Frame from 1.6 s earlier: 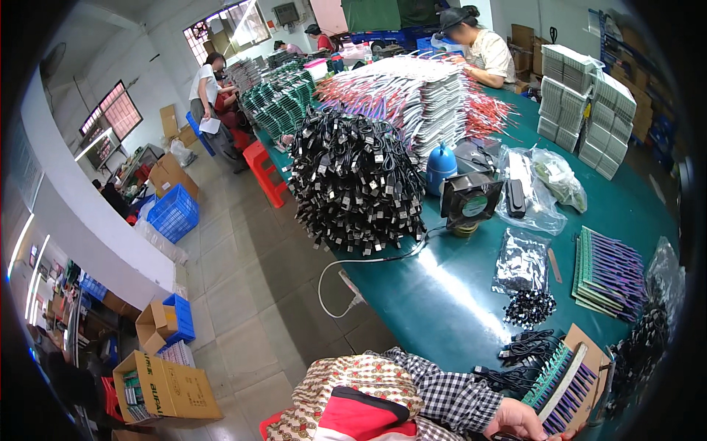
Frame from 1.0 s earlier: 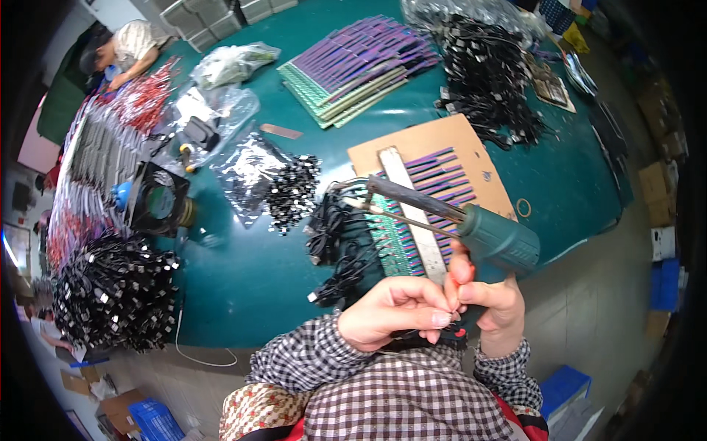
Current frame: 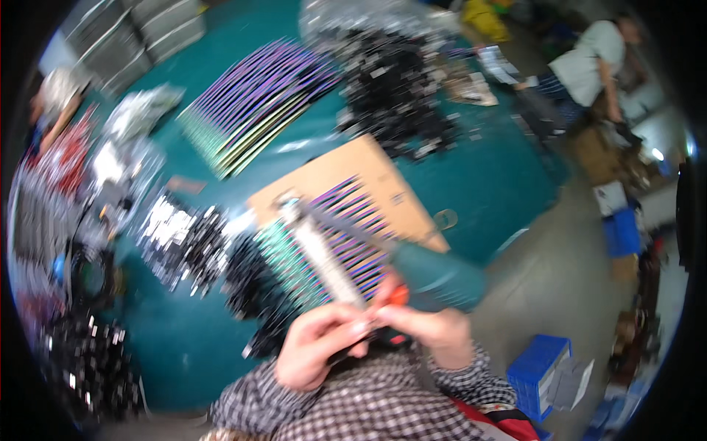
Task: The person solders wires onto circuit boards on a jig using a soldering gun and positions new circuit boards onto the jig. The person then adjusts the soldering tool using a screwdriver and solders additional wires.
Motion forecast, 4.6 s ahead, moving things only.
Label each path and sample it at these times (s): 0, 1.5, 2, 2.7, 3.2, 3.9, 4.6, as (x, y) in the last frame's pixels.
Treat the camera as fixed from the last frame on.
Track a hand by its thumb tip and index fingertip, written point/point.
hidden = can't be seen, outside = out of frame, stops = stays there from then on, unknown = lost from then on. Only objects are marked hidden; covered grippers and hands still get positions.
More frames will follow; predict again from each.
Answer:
green soldering gun: (429, 273) (456, 312) (457, 353) (446, 368) (444, 370) (443, 371) (449, 374)
coiled black USB cable: (351, 347) (283, 336) (295, 317) stops
left hand: (357, 327)/(366, 323) (310, 322)/(305, 319) (309, 311)/(301, 307) stops
right hand: (381, 307)/(379, 287) (404, 347)/(412, 318) (434, 378)/(427, 352) (407, 396)/(423, 375) (402, 401)/(408, 374) (400, 399)/(407, 374) (403, 401)/(411, 379)

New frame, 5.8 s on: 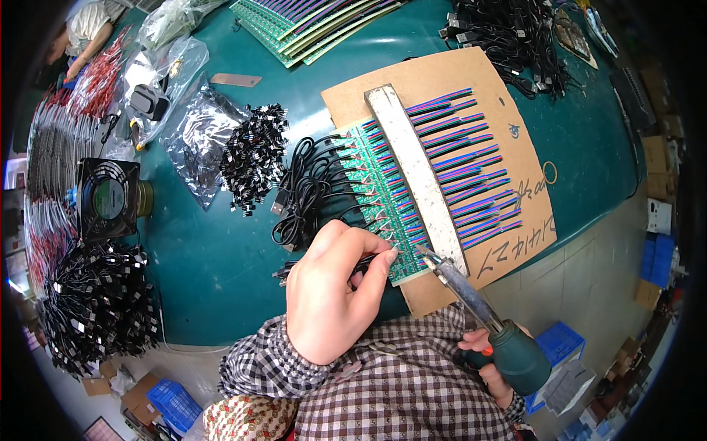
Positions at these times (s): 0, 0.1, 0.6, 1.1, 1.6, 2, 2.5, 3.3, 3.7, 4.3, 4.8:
green soldering gun: (514, 349) (514, 350) (509, 352) (505, 353) (503, 354) (506, 356) (503, 354) (507, 357) (534, 347) (613, 263) hidden
left hand: (382, 259)/(376, 254) (385, 261)/(379, 257) (387, 256)/(377, 255) (389, 258)/(381, 256) (389, 256)/(379, 256) (389, 256)/(378, 257) (390, 255)/(379, 257) (388, 255)/(379, 255) (389, 256)/(379, 256) (492, 175)/(521, 143) (531, 101)/(537, 77)
right hand: (474, 370)/(475, 337) (475, 369)/(472, 342) (468, 374)/(472, 343) (455, 377)/(471, 351) (450, 374)/(472, 351) (453, 379)/(464, 350) (452, 375)/(469, 351) (459, 380)/(465, 349) (503, 371)/(488, 349) (619, 266)/(608, 237) (620, 251)/(612, 226)

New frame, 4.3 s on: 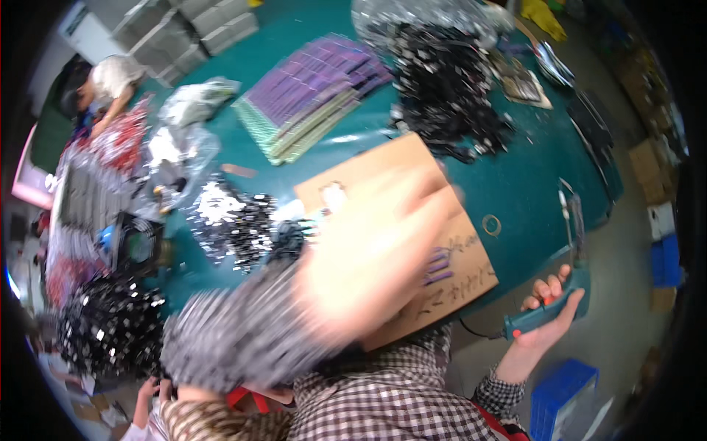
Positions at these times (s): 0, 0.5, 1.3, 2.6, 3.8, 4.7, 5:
green soldering gun: (574, 289) hidden hidden (431, 299) hidden hidden (472, 286)
coiled black USB cable: hidden hidden (361, 331) (334, 326) (378, 344) (398, 342) (406, 342)
left hand: (410, 238)/(428, 210) (476, 164)/(482, 139) (387, 345)/(383, 329) (341, 343)/(339, 334) (365, 315)/(380, 313) (399, 319)/(403, 315) (374, 330)/(386, 324)
right hand: (581, 290)/(565, 266) (575, 276)/(563, 255) (457, 249)/(466, 211) (369, 339)/(392, 280) (401, 300)/(402, 283) (418, 292)/(416, 274) (411, 318)/(412, 300)

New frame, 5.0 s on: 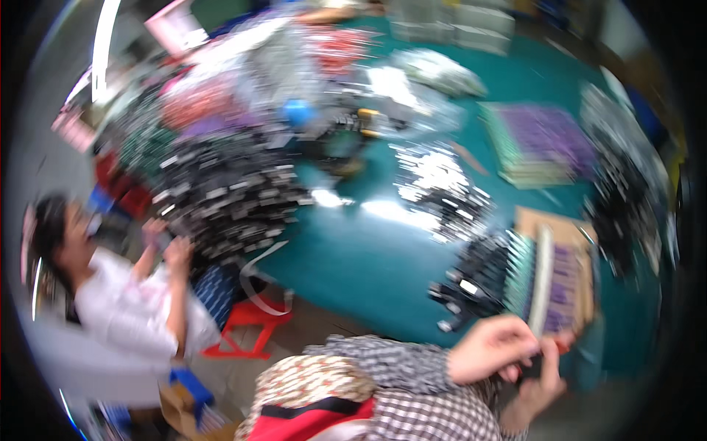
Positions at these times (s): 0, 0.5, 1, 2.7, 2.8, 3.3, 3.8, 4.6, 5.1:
green soldering gun: (585, 347) (562, 367) (565, 363) (514, 429) stops
coiled black USB cable: (528, 366) (510, 365) (504, 355) (496, 320) stops
left hand: (531, 343)/(532, 344) (515, 363)/(515, 360) (510, 359)/(510, 353) (497, 321)/(497, 316) stops
right hand: (536, 352)/(543, 339) (515, 361)/(541, 342) (519, 362)/(535, 353) (478, 424)/(493, 425) (475, 425)/(491, 425) (485, 424)/(495, 416) (492, 426)/(502, 417) (487, 422)/(494, 422) (479, 427)/(493, 423)

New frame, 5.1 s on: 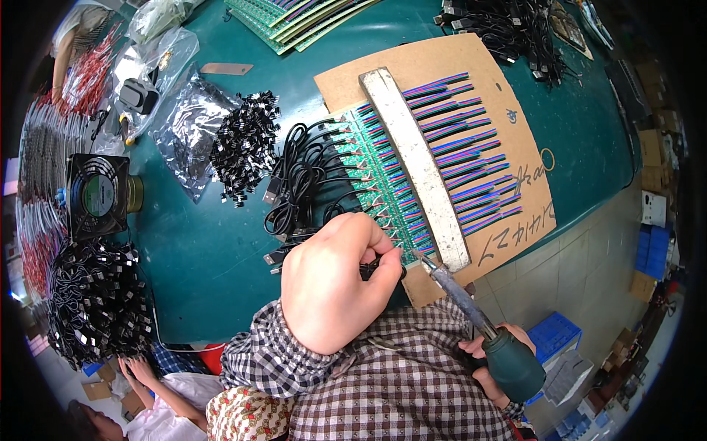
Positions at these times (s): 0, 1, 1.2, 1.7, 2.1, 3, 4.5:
green soldering gun: (508, 355) (599, 253) (600, 263) (623, 229) (593, 242) (560, 244) (555, 264)
coiled black USB cable: (370, 269) hidden hidden hidden hidden (345, 278) (345, 278)
coiled black USB cable: hidden (513, 38) (516, 40) (557, 160) (434, 269) (432, 310) (427, 313)
left hand: (388, 253)/(375, 253) (501, 65)/(509, 58) (508, 68)/(515, 60) (518, 176)/(497, 129) (393, 318)/(380, 287) (448, 308)/(451, 300) (454, 305)/(452, 296)
right hand: (455, 379)/(477, 351) (602, 263)/(585, 226) (600, 270)/(587, 237) (591, 239)/(605, 197) (506, 270)/(537, 229) (486, 279)/(506, 239) (474, 296)/(501, 260)

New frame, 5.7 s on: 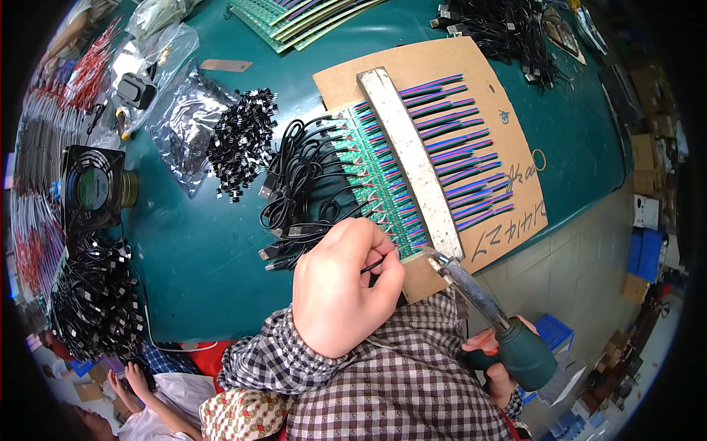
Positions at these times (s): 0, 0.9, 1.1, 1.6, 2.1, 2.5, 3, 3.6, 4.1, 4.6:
green soldering gun: (521, 346) (500, 351) (497, 351) (504, 354) (508, 354) (505, 355) (497, 354) (493, 353) (508, 358) (546, 340)
right hand: (490, 368)/(486, 341) (455, 370)/(473, 345) (450, 371)/(471, 345) (455, 378)/(472, 337) (464, 377)/(470, 342) (458, 380)/(464, 346) (453, 379)/(469, 338) (448, 378)/(469, 333) (464, 381)/(468, 349) (532, 362)/(527, 306)

